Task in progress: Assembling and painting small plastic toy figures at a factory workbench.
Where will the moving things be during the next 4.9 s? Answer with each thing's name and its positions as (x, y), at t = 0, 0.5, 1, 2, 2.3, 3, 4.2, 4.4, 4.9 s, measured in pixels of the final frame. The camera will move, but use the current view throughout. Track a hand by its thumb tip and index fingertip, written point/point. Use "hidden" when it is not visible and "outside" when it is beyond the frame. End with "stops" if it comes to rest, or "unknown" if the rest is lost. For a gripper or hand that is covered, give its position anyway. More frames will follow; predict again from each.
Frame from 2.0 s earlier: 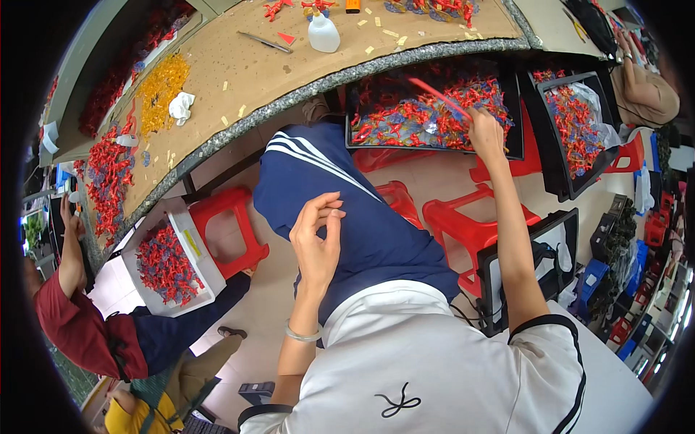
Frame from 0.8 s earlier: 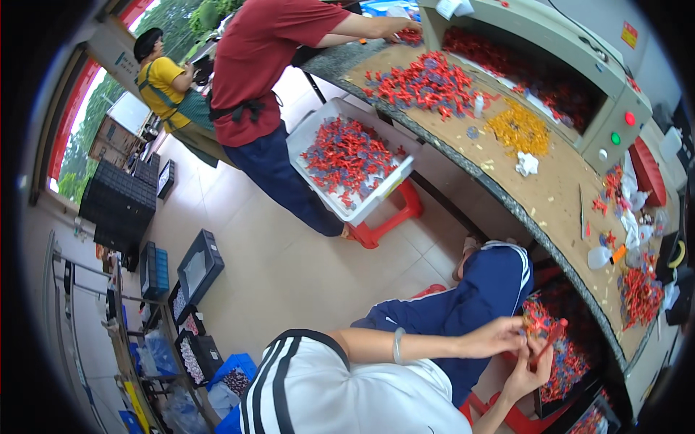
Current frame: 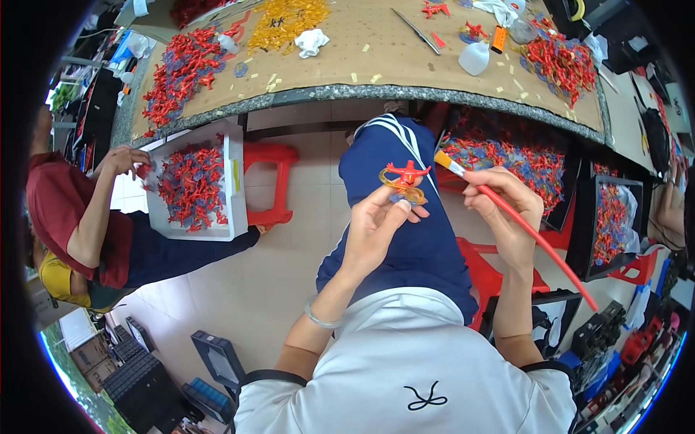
red-handled paintbrush: (513, 214) (547, 183) (618, 146) (640, 92) (505, 193) (520, 224) (496, 190) (473, 216) (485, 219)
red toy figure with yellow ring and blue base: (405, 182) (413, 190) (403, 188) (366, 174) (379, 187) (407, 200) (407, 202) (409, 202) (414, 208)
left hand: (406, 200)/(418, 180) (416, 212)/(422, 191) (401, 206)/(416, 187) (368, 187)/(383, 176) (378, 197)/(389, 185) (401, 210)/(414, 198) (400, 211)/(420, 205) (402, 211)/(424, 208) (407, 217)/(428, 215)
right hand: (473, 198)/(470, 178) (466, 183)/(463, 181) (572, 126)/(566, 128) (604, 55)/(586, 38) (450, 190)/(436, 184) (442, 208)/(439, 206) (471, 178)/(466, 170) (434, 201)/(444, 197) (439, 198)/(459, 202)

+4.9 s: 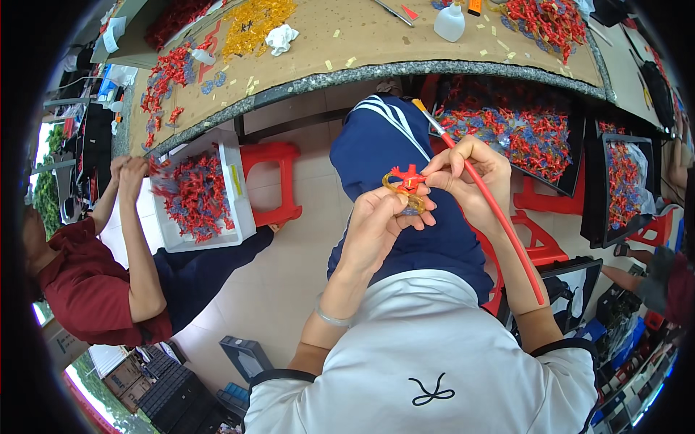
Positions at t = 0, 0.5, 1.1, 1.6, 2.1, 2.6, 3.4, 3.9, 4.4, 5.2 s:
red-handled paintbrush: (484, 190) (482, 180) (487, 184) (489, 193) (484, 196) (479, 201) (507, 177) (528, 209) (522, 233) (503, 187)
red toy figure with yellow ring and blue base: (407, 187) (409, 197) (415, 181) (412, 183) (410, 182) (410, 190) (407, 181) (404, 189) (409, 190) (428, 209)
left hand: (402, 197)/(424, 193) (387, 199)/(428, 188) (400, 192)/(431, 182) (430, 205)/(412, 181) (415, 190)/(414, 174) (377, 171)/(413, 180) (411, 191)/(406, 174) (401, 195)/(398, 178) (408, 198)/(405, 179) (432, 216)/(430, 205)
right hand: (432, 173)/(454, 175) (436, 175)/(461, 177) (439, 165)/(458, 166) (438, 175)/(459, 175) (438, 178)/(461, 182) (434, 184)/(454, 188) (481, 153)/(465, 133) (463, 210)/(456, 200) (433, 217)/(442, 211) (431, 179)/(452, 164)

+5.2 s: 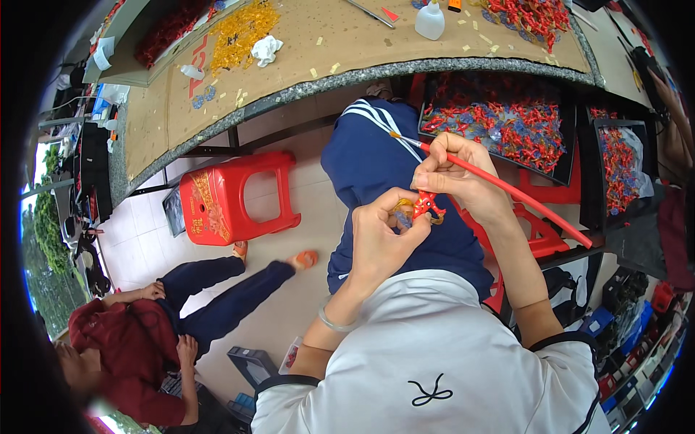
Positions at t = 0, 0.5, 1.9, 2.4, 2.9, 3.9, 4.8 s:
red-handled paintbrush: (492, 180) (495, 195) (483, 201) (479, 191) (536, 189) (535, 187) (572, 246)
red toy figure with yellow ring and blue base: (419, 207) (410, 196) (418, 186) (426, 184) (411, 178) (412, 181) (570, 187)
left hand: (424, 215)/(421, 204) (416, 207)/(420, 198) (434, 211)/(403, 166) (423, 202)/(413, 161) (407, 196)/(412, 168) (425, 210)/(403, 165) (487, 217)/(477, 171)
right hand: (419, 178)/(440, 162) (432, 180)/(460, 167) (431, 171)/(455, 170) (443, 171)/(465, 177) (517, 205)/(476, 175) (467, 186)/(461, 187) (564, 196)/(580, 201)

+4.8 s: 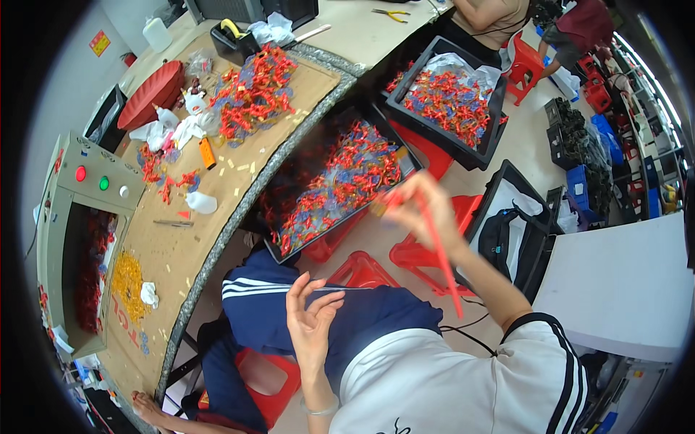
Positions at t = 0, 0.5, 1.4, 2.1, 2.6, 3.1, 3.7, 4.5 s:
red-handled paintbrush: (435, 237) (387, 178) (375, 185) (339, 302) (308, 128) (184, 87) (310, 149) (350, 276)
red toy figure with yellow ring and blue base: (386, 202) (378, 170) hidden hidden hidden hidden hidden hidden
red toy figure with yellow ring and blue base: hidden hidden (344, 186) (278, 309) (251, 328) (247, 349) (269, 350) (302, 315)
left hand: (334, 303)/(308, 274) (305, 315)/(296, 300) (292, 318)/(288, 305) (286, 313)/(272, 294) (259, 332)/(242, 321) (251, 356)/(235, 335) (266, 355)/(253, 334) (304, 318)/(294, 304)
right hand: (388, 214)/(405, 199) (374, 165)/(384, 155) (338, 184)/(351, 175) (294, 312)/(310, 296) (276, 136)/(266, 148) (199, 114)/(205, 111) (253, 185)/(246, 186) (324, 297)/(320, 293)

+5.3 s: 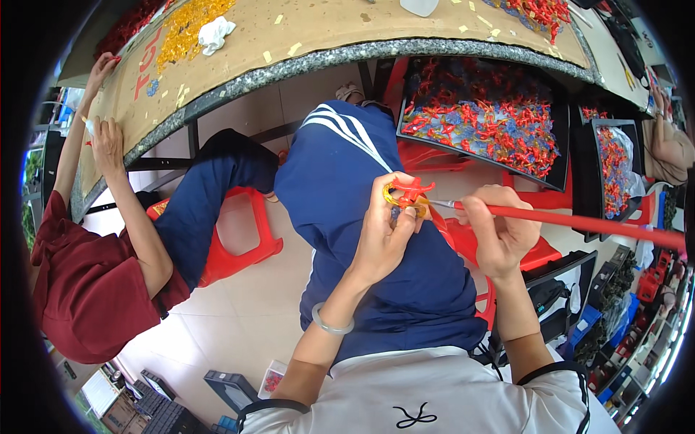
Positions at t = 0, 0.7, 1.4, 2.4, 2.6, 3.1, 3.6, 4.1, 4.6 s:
red-handled paintbrush: (538, 216) (530, 229) (532, 249) (476, 221) (467, 218) (467, 226) (472, 217) (476, 211) (474, 206)
red toy figure with yellow ring and blue base: (408, 196) (411, 204) (422, 209) (400, 208) (398, 208) (398, 207) (414, 201) (407, 194) (402, 200)
left hand: (411, 206)/(410, 179) (413, 217)/(411, 187) (422, 219)/(421, 190) (395, 211)/(402, 180) (391, 210)/(402, 178) (387, 207)/(398, 178) (421, 220)/(416, 189) (392, 199)/(406, 177) (382, 200)/(402, 174)
right hand: (463, 202)/(466, 199) (454, 215)/(459, 212) (454, 226)/(459, 225) (435, 205)/(439, 193) (423, 199)/(436, 197) (421, 201)/(439, 204) (430, 191)/(442, 192) (427, 180)/(437, 174) (424, 179)/(437, 177)

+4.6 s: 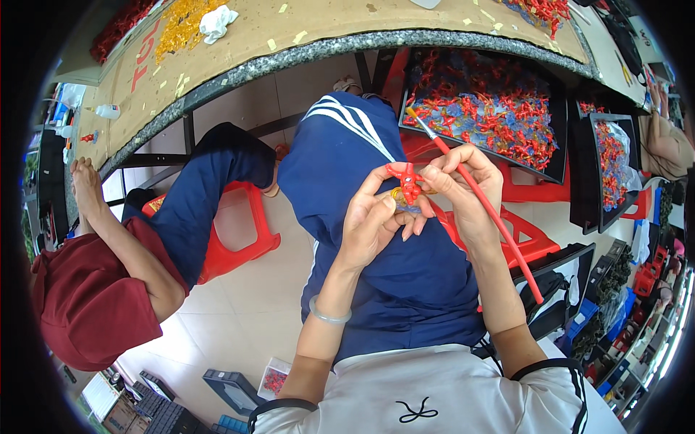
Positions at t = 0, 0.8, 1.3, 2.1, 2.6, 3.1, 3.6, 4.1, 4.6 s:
red-handled paintbrush: (480, 195) (526, 296) (544, 238) (556, 207) (549, 210) (543, 200) (519, 201) (514, 186) (527, 179)
red toy figure with yellow ring and blue base: (408, 190) (418, 214) (486, 224) (486, 200) (469, 203) (476, 190) (474, 184) (487, 188) (495, 200)
left hand: (389, 190)/(407, 165) (407, 233)/(404, 188) (464, 211)/(471, 207) (468, 176)/(476, 192) (442, 179)/(460, 199) (489, 221)/(470, 164) (478, 220)/(476, 163) (488, 222)/(465, 159) (478, 225)/(472, 186)
right hand: (431, 169)/(444, 166) (479, 278)/(483, 255) (499, 212)/(524, 212) (513, 185)/(537, 194) (501, 186)/(526, 192) (503, 166)/(525, 178) (474, 171)/(492, 177) (486, 170)/(496, 173) (498, 166)/(511, 172)

